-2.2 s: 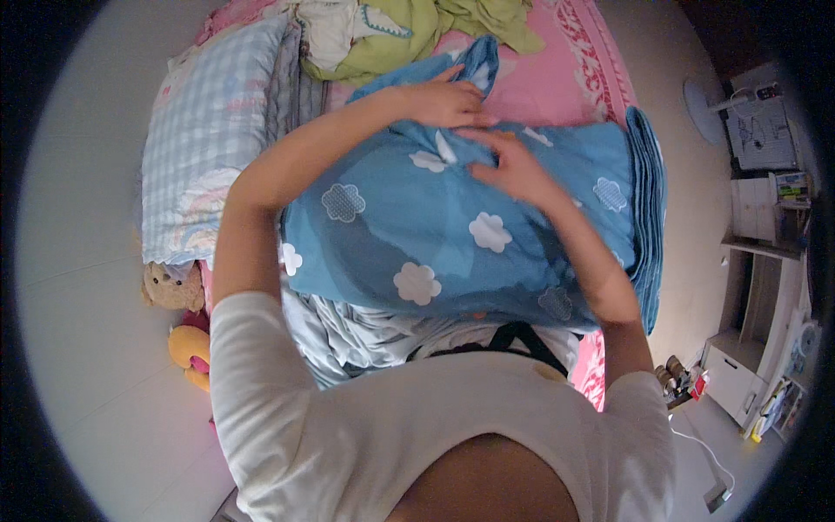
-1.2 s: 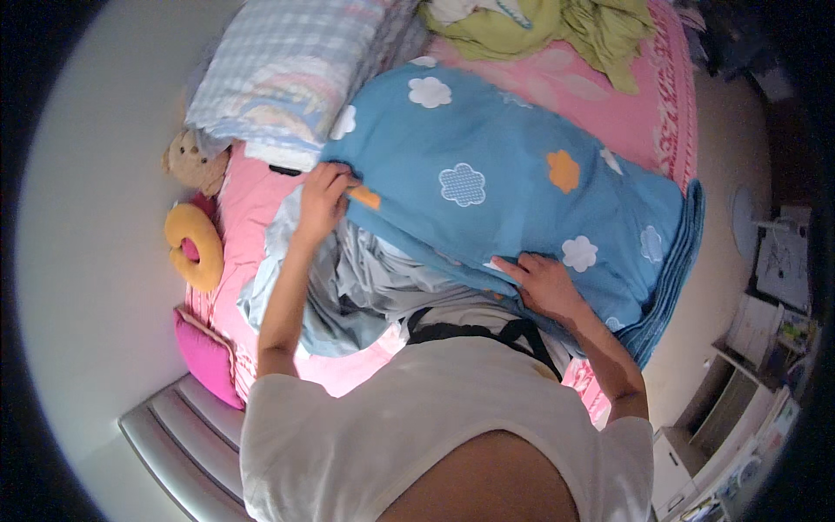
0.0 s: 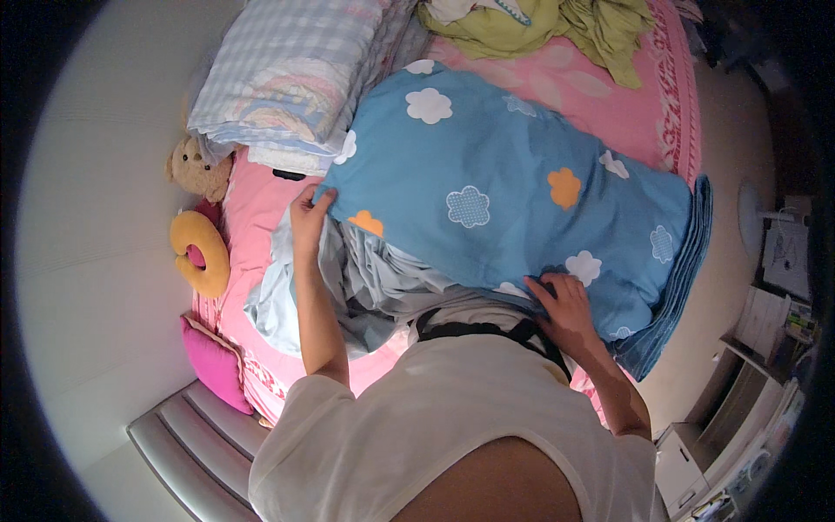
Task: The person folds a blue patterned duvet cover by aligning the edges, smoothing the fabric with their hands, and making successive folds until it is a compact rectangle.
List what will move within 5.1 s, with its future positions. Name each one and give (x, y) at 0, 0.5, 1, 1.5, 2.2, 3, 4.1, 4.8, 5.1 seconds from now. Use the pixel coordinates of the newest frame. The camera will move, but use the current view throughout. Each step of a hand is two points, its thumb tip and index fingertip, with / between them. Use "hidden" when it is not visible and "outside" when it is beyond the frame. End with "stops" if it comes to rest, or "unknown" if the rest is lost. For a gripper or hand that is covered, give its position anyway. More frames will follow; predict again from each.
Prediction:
blue cloud-patterned duvet cover: (511, 209) (518, 209) (531, 218) (549, 219) (558, 216) (564, 221) (556, 220) (550, 218) (559, 223)
left hand: (332, 191)/(335, 186) (317, 185)/(316, 171) (355, 216)/(342, 187) (352, 168)/(353, 147) (604, 318)/(636, 319) (588, 348)/(605, 345) (546, 328)/(562, 312) (429, 270)/(461, 237) (383, 224)/(402, 187)
right hand: (544, 315)/(531, 282) (561, 333)/(562, 302) (593, 345)/(618, 325) (604, 346)/(629, 331) (650, 351)/(653, 348) (646, 347)/(651, 347) (586, 350)/(637, 336) (618, 348)/(644, 348) (656, 352)/(667, 339)

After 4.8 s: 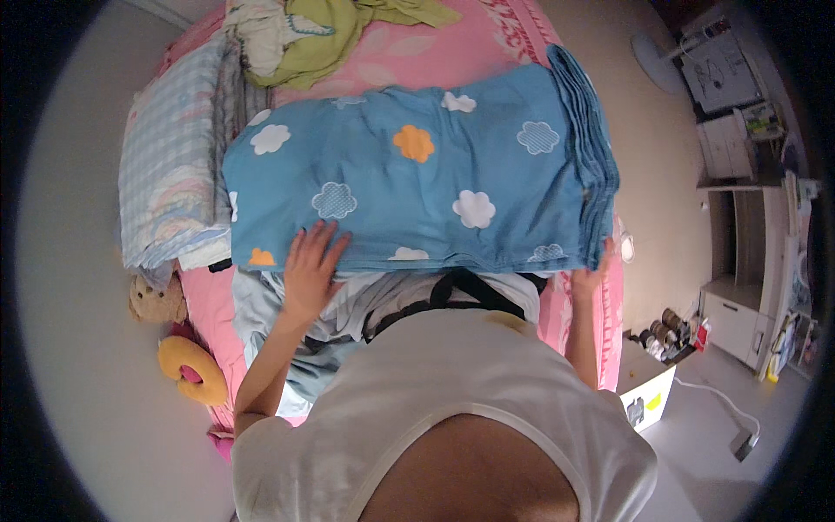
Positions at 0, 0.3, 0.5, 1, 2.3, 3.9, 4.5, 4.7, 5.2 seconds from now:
blue cloud-patterned duvet cover: (424, 176) (422, 175) (422, 173) (437, 64) (370, 97) (382, 153) (381, 142) (380, 151) (342, 142)
left hand: (347, 280)/(351, 238) (294, 264)/(287, 226) (263, 239)/(261, 219) (203, 109)/(201, 82) (207, 183)/(185, 166) (250, 234)/(256, 230) (253, 240)/(260, 239) (255, 232)/(264, 229) (245, 234)/(253, 229)
right hand: (577, 250)/(604, 234) (611, 229)/(613, 211) (607, 238)/(604, 214) (666, 104)/(668, 90) (622, 107)/(622, 96) (588, 174)/(610, 139) (327, 87)/(339, 73) (315, 82)/(323, 72) (257, 191)/(236, 187)

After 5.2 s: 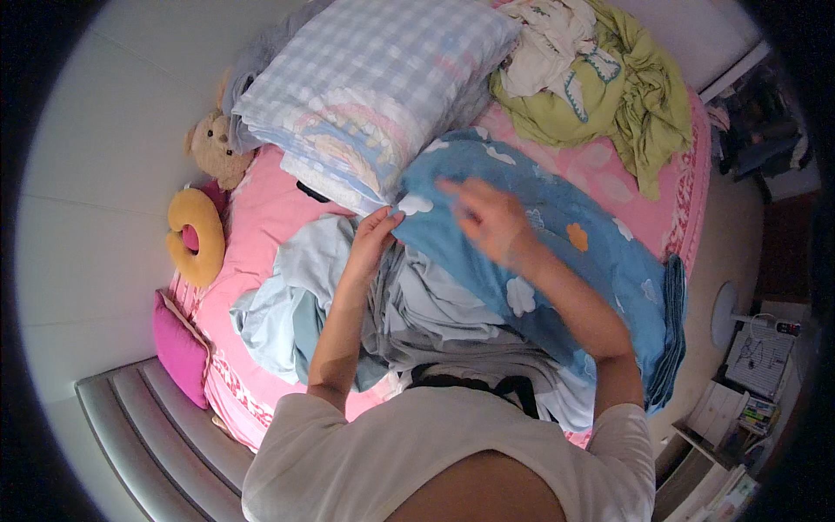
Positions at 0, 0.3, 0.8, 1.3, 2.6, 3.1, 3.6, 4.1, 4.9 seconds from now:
blue cloud-patterned duvet cover: (555, 251) (546, 253) (545, 260) (604, 250) (656, 273) (628, 273) (615, 274) (608, 278) (610, 284)
left hand: (395, 213)/(404, 216) (391, 223)/(398, 223) (395, 220)/(397, 232) (518, 183)/(528, 150) (613, 120)/(615, 101) (552, 103)/(545, 101) (508, 148)/(508, 146) (499, 191)/(508, 183) (489, 160)/(492, 159)
right hand: (459, 209)/(444, 184) (443, 244)/(427, 220) (438, 252)/(433, 215) (643, 190)/(644, 178) (726, 338)/(722, 323) (624, 340)/(650, 325) (626, 332)/(644, 319) (618, 335)/(639, 322) (605, 352)/(629, 339)

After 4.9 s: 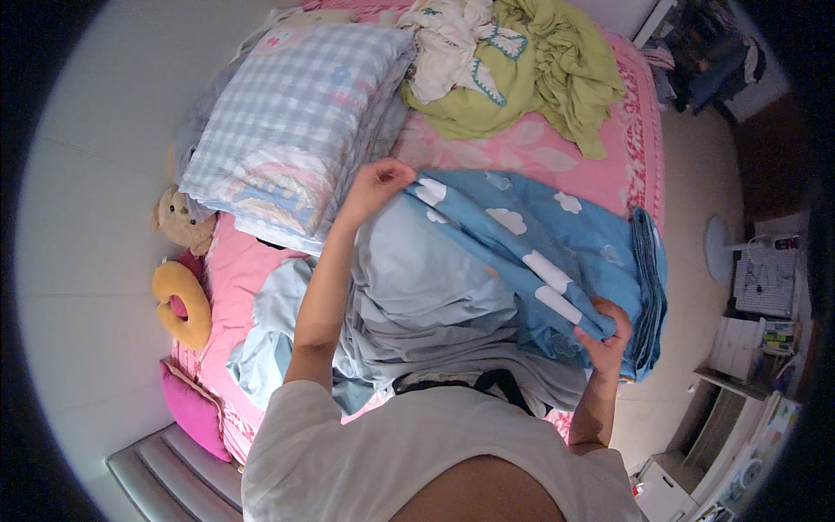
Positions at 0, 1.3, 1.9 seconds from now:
left hand: (406, 174)/(410, 171) (398, 143)/(393, 134) (427, 161)/(422, 150)
right hand: (568, 330)/(590, 311) (573, 318)/(595, 297) (524, 356)/(530, 336)

